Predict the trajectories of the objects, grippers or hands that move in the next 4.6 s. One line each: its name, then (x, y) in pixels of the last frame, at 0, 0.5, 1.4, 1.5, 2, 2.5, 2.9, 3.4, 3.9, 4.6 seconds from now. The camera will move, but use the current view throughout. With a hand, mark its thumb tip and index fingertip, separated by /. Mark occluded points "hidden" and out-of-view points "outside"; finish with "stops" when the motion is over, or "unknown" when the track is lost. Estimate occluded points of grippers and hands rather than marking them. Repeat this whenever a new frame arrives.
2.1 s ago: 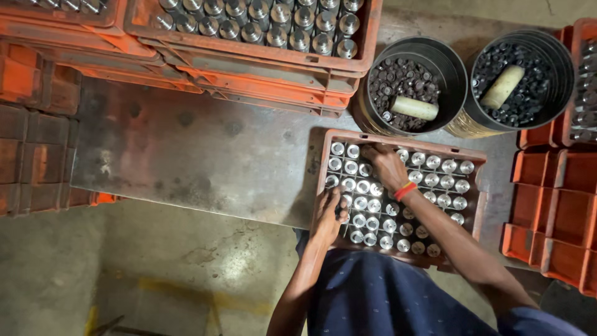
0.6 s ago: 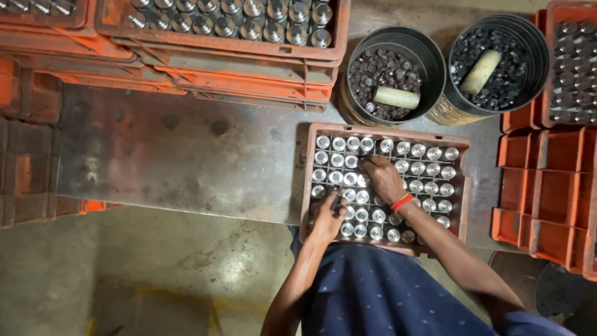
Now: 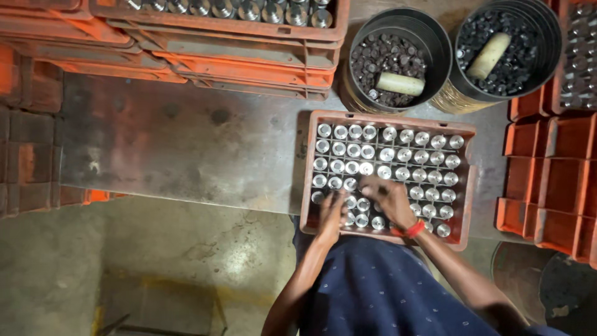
cream plastic cylinder: (489, 56) (489, 56) (489, 56) (489, 56) (489, 56) (489, 56) (489, 56) (490, 44) (504, 48) (504, 48)
handful of small black caps: hidden hidden hidden hidden hidden hidden hidden hidden (513, 74) (356, 206)
left hand: (342, 192)/(347, 192) (349, 191)/(347, 185) (347, 196)/(353, 189) (363, 207)/(365, 194) (344, 201)/(346, 200) (325, 204)/(329, 200) (324, 227)/(326, 222) (331, 238)/(332, 231) (332, 212)/(337, 208) (362, 196)/(377, 196)
right hand: (366, 192)/(364, 183) (365, 185)/(370, 166) (367, 199)/(367, 186) (365, 212)/(360, 203) (375, 235)/(369, 227) (383, 206)/(373, 197) (456, 80)/(453, 72) (443, 72)/(446, 71) (533, 43)/(525, 49) (365, 210)/(369, 206)

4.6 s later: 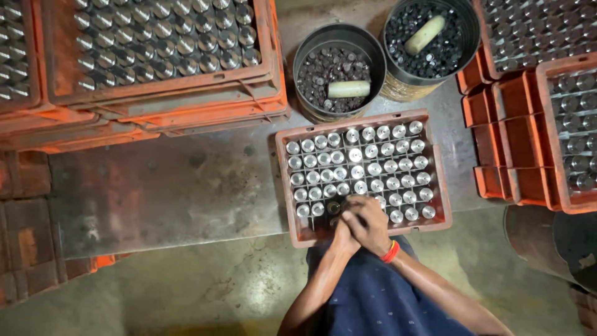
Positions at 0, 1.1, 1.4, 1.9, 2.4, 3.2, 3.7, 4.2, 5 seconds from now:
handful of small black caps: (343, 209) (372, 219) (362, 219) (385, 217) (374, 219) (358, 215) (364, 215) (333, 215) (339, 209)
left hand: (348, 198)/(362, 194) (370, 208)/(373, 202) (363, 202)/(369, 207) (387, 208)/(385, 200) (375, 205)/(384, 202) (357, 200)/(362, 205) (368, 202)/(372, 197) (328, 199)/(335, 202) (332, 195)/(339, 198)
right hand: (349, 211)/(352, 206) (378, 217)/(373, 205) (392, 217)/(390, 212) (393, 210)/(387, 205) (401, 218)/(400, 214) (421, 222)/(419, 217) (405, 209)/(405, 198) (367, 206)/(367, 200) (358, 185)/(356, 183)

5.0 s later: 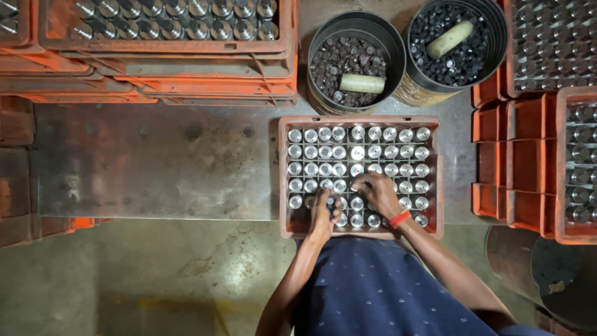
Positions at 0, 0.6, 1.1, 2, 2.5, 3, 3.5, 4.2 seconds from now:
handful of small black caps: (332, 204) (335, 200) (344, 195) (349, 185) (338, 186) (342, 208) (358, 211) (356, 204)
left hand: (327, 190)/(333, 194) (328, 186)/(339, 187) (340, 180)/(348, 174) (346, 168)/(349, 167) (335, 172)/(341, 172) (339, 193)/(343, 195) (364, 201)/(369, 197) (359, 190)/(361, 192)
right hand: (355, 183)/(354, 182) (362, 174)/(361, 168) (351, 183)/(346, 177) (350, 169)/(343, 167) (355, 145)/(359, 130) (378, 215)/(376, 205) (369, 213)/(366, 195) (363, 205)/(359, 191)

